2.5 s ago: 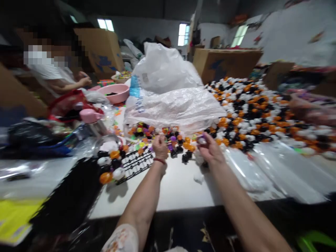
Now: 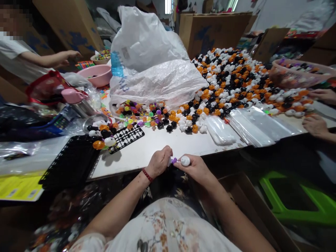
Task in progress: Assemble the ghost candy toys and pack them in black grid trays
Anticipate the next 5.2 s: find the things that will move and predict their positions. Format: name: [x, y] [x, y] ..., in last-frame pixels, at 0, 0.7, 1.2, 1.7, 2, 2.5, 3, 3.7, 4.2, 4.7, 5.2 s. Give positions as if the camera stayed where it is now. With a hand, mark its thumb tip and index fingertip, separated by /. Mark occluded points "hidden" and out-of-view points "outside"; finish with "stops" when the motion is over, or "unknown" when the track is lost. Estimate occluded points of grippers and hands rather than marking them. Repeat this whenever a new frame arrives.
white ghost toy head: [185, 161] [192, 143] [180, 142] [174, 141] [177, 141] hidden hidden hidden hidden hidden hidden
purple candy toy with white ghost head: [173, 161] [183, 135] [183, 135] [183, 135] [183, 135] [183, 135] [183, 129] hidden hidden hidden hidden
ghost candy toy with black head: hidden [169, 128] [167, 130] [168, 141] [172, 146] [169, 138] [173, 139] [173, 147] stops
left hand: [170, 150]/[172, 157] [175, 132]/[172, 133] [172, 132]/[170, 131] [167, 134]/[169, 141] [171, 138]/[172, 145] [168, 133]/[168, 137] [171, 133]/[171, 136] [156, 123]/[159, 124] [152, 124]/[153, 127] [145, 122]/[150, 126] [151, 123]/[153, 127]
right hand: [176, 164]/[181, 167] [187, 143]/[188, 144] [181, 143]/[179, 139] [176, 144]/[174, 139] [174, 147]/[173, 147] [192, 134]/[192, 130] [184, 126]/[185, 123] [159, 130]/[154, 119] [150, 117]/[150, 116] [160, 122]/[159, 122] [163, 126]/[163, 125]

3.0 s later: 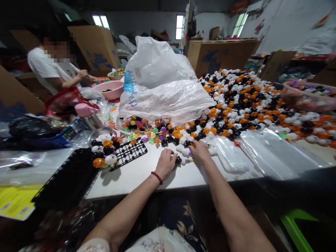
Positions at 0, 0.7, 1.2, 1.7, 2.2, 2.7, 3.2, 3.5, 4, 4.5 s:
ghost candy toy with black head: [178, 160] [178, 170] stops
orange pumpkin toy head: hidden hidden [156, 149] [153, 146] [157, 147] [159, 149] [160, 148] [160, 149] [162, 150] [171, 142]
yellow candy stick toy body: hidden hidden hidden [160, 142] [164, 145] [163, 150] [164, 150] [165, 150] [165, 153] [176, 144]
left hand: [176, 154]/[175, 156] [161, 142]/[163, 141] [157, 142]/[157, 145] [149, 141]/[154, 144] [156, 142]/[157, 146] [156, 141]/[158, 145] [157, 142]/[160, 145] [157, 143]/[160, 146] [160, 144]/[162, 151] [159, 146]/[161, 147]
right hand: [190, 146]/[191, 142] [164, 148]/[159, 136] [156, 133]/[156, 132] [165, 142]/[164, 141] [168, 146]/[168, 145] [166, 153]/[167, 153] [166, 153]/[167, 153] [167, 154]/[168, 156] [166, 154]/[168, 158] [177, 146]/[178, 150]

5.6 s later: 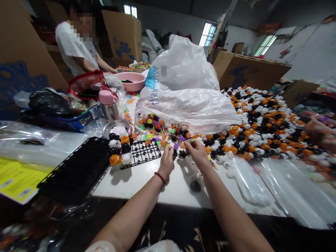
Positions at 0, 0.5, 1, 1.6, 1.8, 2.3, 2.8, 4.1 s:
black ghost toy head: hidden [177, 157] [177, 159] [226, 176] stops
orange candy stick toy body: [184, 146] [182, 155] [185, 158] [201, 163] [207, 165] [221, 169] stops
purple candy stick toy body: [176, 146] [176, 146] [176, 146] [176, 146] [178, 140] [183, 153] [178, 159] hidden
black ghost toy head: hidden hidden hidden [173, 151] [174, 152] [177, 155] [175, 158] hidden
right hand: [184, 141]/[184, 143] [184, 152]/[184, 152] [186, 156]/[187, 156] [176, 146]/[174, 144] [179, 143]/[177, 140] [185, 157]/[182, 154] [178, 159]/[176, 162] [179, 143]/[178, 137]

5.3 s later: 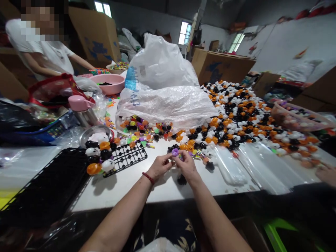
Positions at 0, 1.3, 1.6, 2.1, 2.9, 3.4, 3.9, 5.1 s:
purple candy stick toy body: hidden [184, 189] [185, 194] [186, 192] [183, 198] [186, 196] [188, 181] hidden
black ghost toy head: hidden [177, 182] [181, 189] [179, 188] [178, 190] [180, 197] [180, 176] hidden
left hand: [172, 162]/[176, 155] [178, 173]/[177, 175] [180, 180]/[180, 179] [177, 178]/[176, 181] [179, 180]/[178, 187] [181, 182]/[180, 189] [177, 172]/[178, 175] [168, 161]/[176, 165]

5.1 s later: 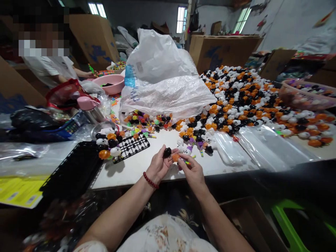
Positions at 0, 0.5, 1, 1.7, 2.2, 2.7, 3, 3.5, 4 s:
black ghost toy head: [167, 153] [172, 157] [175, 162] [171, 159] [181, 162] [181, 162] [181, 162] [181, 162] hidden
left hand: [166, 146]/[173, 149] [171, 148]/[176, 152] [176, 153]/[177, 157] [169, 153]/[171, 159] [154, 138]/[156, 133] [167, 144]/[169, 144] [161, 148]/[163, 148] [182, 138]/[179, 140] [178, 138]/[174, 137]
right hand: [179, 159]/[178, 155] [181, 163]/[180, 162] [179, 164]/[179, 163] [173, 163]/[174, 164] [194, 145]/[196, 139] [177, 152]/[174, 143] [175, 156]/[171, 147] [187, 160]/[186, 147] [181, 162]/[178, 154]

